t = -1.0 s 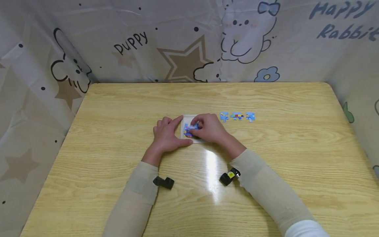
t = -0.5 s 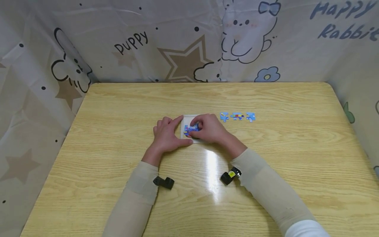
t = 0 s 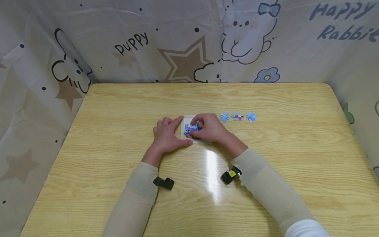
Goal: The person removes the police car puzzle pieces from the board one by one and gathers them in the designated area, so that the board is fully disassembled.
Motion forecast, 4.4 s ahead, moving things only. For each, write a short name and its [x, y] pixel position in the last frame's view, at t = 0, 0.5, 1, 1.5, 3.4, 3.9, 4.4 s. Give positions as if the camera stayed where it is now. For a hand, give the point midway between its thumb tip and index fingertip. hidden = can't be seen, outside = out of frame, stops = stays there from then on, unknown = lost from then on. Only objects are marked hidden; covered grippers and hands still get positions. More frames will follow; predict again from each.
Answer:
light blue and purple puzzle piece: [190, 128] [204, 129] [223, 128] [226, 127] stops
right hand: [191, 129] [204, 130] [222, 129] [226, 128] [194, 130] stops

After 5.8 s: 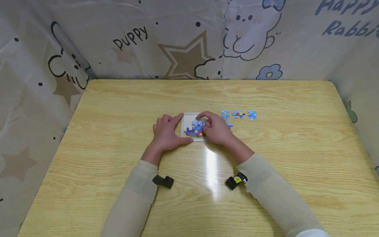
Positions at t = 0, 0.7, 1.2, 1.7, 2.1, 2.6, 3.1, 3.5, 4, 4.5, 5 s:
blue puzzle piece with cartoon eye: [196, 125] [194, 125] [193, 127] [193, 128] [193, 127] [196, 128] [216, 129] [229, 127] [239, 126] stops
right hand: [199, 123] [197, 125] [195, 129] [195, 128] [195, 128] [198, 129] [217, 130] [231, 128] [241, 126] [241, 127] [235, 126]

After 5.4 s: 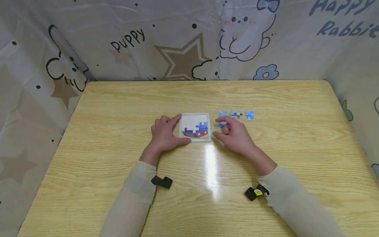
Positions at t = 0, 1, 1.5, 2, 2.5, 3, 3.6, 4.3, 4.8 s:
right hand: [213, 127] [203, 127] [203, 128] [202, 128] [203, 128] [204, 127] [203, 129] [203, 129] [207, 131]

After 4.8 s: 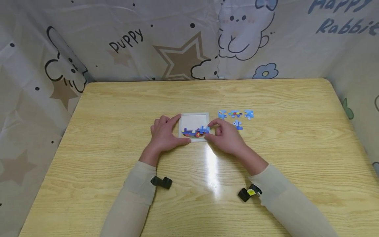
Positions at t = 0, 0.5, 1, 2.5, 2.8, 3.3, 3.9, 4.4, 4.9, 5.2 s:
blue puzzle piece with car rear window: [204, 130] [224, 129] [243, 126] [250, 125] stops
right hand: [206, 131] [226, 132] [243, 127] [251, 124] [240, 125] [210, 129] [191, 129] [188, 130] stops

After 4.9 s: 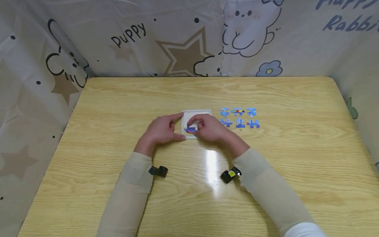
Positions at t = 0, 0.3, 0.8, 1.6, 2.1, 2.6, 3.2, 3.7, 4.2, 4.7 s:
purple and cream corner puzzle piece: [189, 131] [190, 131] [190, 130] [189, 129] [190, 129] [195, 132] [213, 134] [224, 136] stops
right hand: [190, 130] [190, 130] [191, 130] [190, 131] [191, 130] [196, 133] [214, 136] [224, 138] [227, 138] [219, 133]

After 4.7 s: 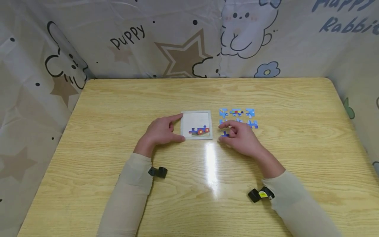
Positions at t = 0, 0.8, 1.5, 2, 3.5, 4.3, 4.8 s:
puzzle piece with orange wheel: [197, 132] [197, 132] [197, 132] [197, 132] [199, 132] [197, 132] [207, 133]
right hand: [218, 134] [201, 128] [199, 132] [199, 132] [199, 133] [198, 133] [209, 134]

